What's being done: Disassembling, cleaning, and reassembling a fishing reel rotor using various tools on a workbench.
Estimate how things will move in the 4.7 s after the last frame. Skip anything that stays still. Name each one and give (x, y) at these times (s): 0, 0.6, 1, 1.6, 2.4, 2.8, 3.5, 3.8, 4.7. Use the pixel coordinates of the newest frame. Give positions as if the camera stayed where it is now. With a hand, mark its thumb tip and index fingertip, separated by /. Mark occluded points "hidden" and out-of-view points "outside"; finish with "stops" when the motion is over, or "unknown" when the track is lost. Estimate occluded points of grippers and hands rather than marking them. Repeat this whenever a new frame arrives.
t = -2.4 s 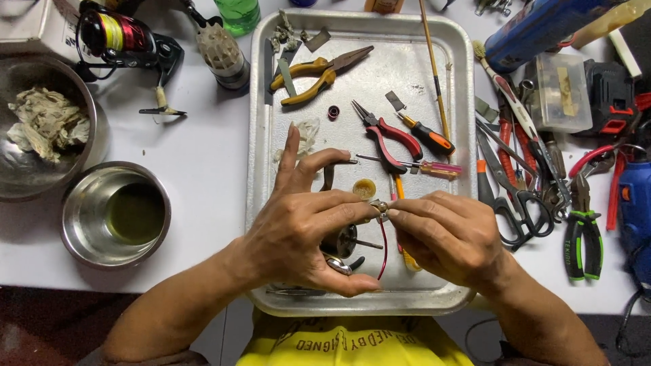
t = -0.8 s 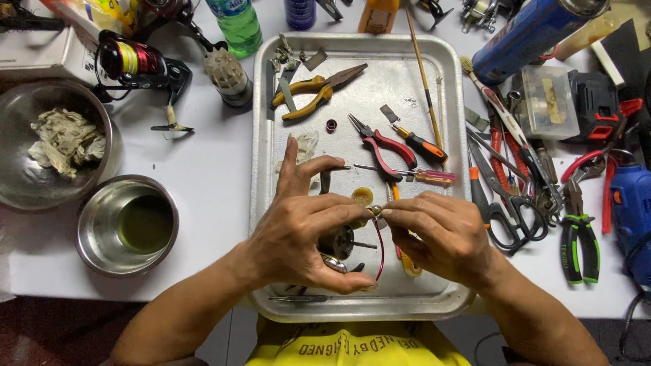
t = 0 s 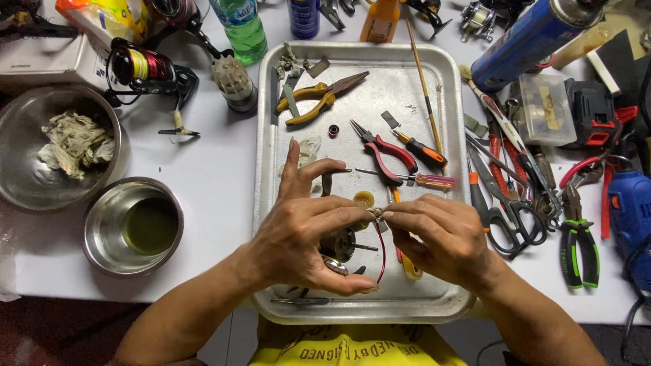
fishing reel with red bail wire: (342, 239) (341, 241) (342, 241) (342, 239) (342, 241) (346, 256) (339, 226) (338, 229) (347, 197)
left hand: (372, 290)/(372, 215) (371, 294)/(372, 221) (373, 290)/(372, 218) (375, 288)/(373, 215) (364, 293)/(373, 223) (339, 275)/(368, 221) (276, 163)/(336, 159) (270, 202)/(321, 154) (345, 243)/(345, 222)
right hand: (390, 227)/(387, 217) (389, 224)/(389, 218) (390, 230)/(389, 220) (391, 227)/(388, 217) (395, 221)/(394, 213) (417, 245)/(411, 240) (412, 261)/(408, 254) (418, 278)/(412, 268) (417, 254)/(417, 242)

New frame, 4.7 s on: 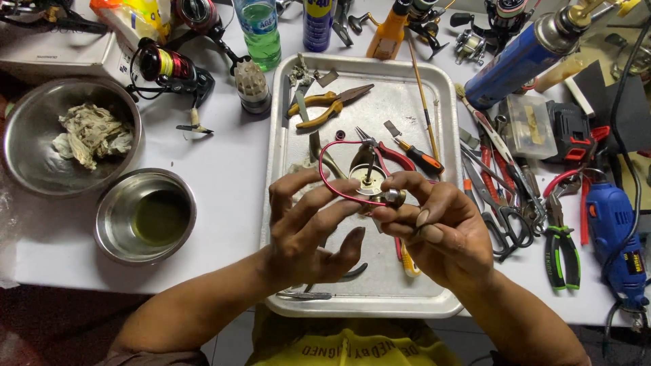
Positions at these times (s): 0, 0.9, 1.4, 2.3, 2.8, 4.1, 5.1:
fishing reel with red bail wire: (364, 185) (360, 207) (355, 221) (359, 215) (350, 213) stops
left hand: (360, 227)/(363, 206) (361, 225)/(363, 206) (370, 268)/(358, 224) (361, 238)/(372, 233) (356, 235)/(361, 231) (358, 231)/(360, 228) (365, 229)/(360, 227)
right hand: (427, 236)/(427, 226) (413, 238)/(407, 234) (389, 234)/(385, 225) (389, 237)/(388, 233) (384, 232)/(380, 230) (384, 236)/(374, 228) (388, 230)/(381, 224)

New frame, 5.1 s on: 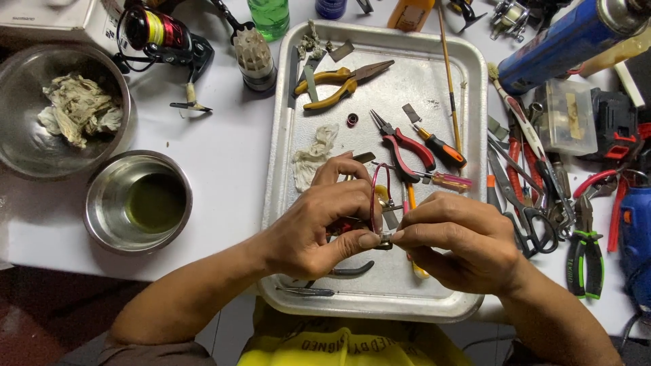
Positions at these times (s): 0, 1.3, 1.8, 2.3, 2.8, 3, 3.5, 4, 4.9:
fishing reel with red bail wire: (363, 218) (362, 217) (361, 219) (360, 220) (361, 221) (361, 221) (361, 221) (360, 216) (356, 203)
left hand: (379, 240)/(373, 235) (377, 237)/(374, 235) (373, 239)/(376, 235) (374, 243)/(374, 238) (374, 242)/(377, 236) (374, 243)/(377, 235) (372, 242)/(376, 236) (372, 237)/(375, 232) (380, 229)/(378, 214)
right hand: (405, 242)/(398, 234) (409, 242)/(400, 231) (408, 242)/(399, 232) (408, 246)/(395, 235) (406, 246)/(394, 237) (406, 250)/(396, 238) (408, 247)/(397, 235) (410, 239)/(400, 231) (410, 216)/(414, 208)

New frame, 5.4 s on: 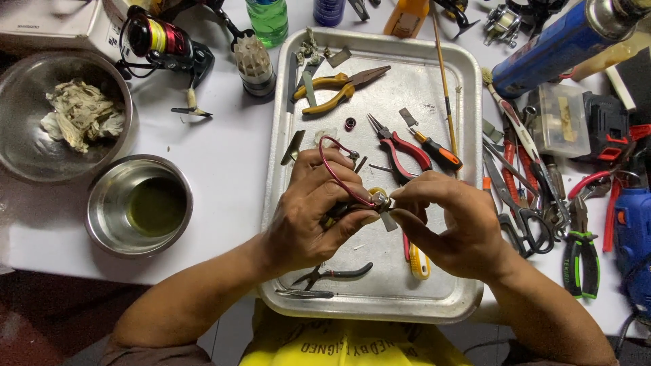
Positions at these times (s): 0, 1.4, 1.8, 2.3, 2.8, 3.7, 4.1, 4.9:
fishing reel with red bail wire: (348, 198) (339, 191) (349, 199) (389, 196) (372, 206) (370, 206) stops
left hand: (373, 214)/(365, 198) (365, 201)/(358, 186) (377, 212)/(372, 194) (389, 233)/(373, 187) (390, 238)/(356, 159) (376, 233)/(358, 168) (378, 236)/(358, 170) (380, 239)/(359, 173)
right hand: (394, 215)/(397, 195) (363, 226)/(354, 215) (388, 217)/(387, 188) (436, 192)/(435, 180) (422, 216)/(435, 190) (409, 229)/(420, 196) (414, 225)/(424, 210) (412, 235)/(426, 208)

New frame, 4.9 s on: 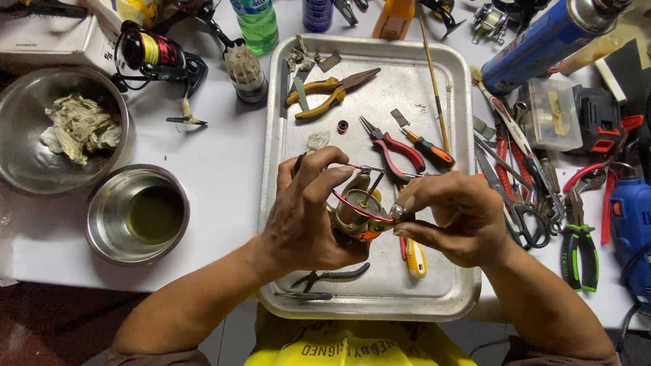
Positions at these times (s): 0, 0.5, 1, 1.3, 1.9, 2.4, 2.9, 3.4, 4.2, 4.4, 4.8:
left hand: (373, 239)/(347, 175) (371, 238)/(346, 176) (371, 240)/(348, 175) (369, 239)/(347, 174) (373, 240)/(347, 178) (370, 228)/(340, 193) (358, 219)/(332, 209) (355, 218)/(329, 213) (357, 218)/(329, 216) (359, 219)/(328, 215) (363, 222)/(336, 206)
right hand: (402, 234)/(414, 207) (403, 236)/(412, 205) (401, 233)/(413, 208) (403, 235)/(413, 210) (399, 241)/(400, 210) (381, 248)/(391, 221) (379, 265)/(389, 239) (374, 273)/(381, 248) (376, 273)/(392, 248) (379, 273)/(392, 248) (383, 264)/(400, 240)

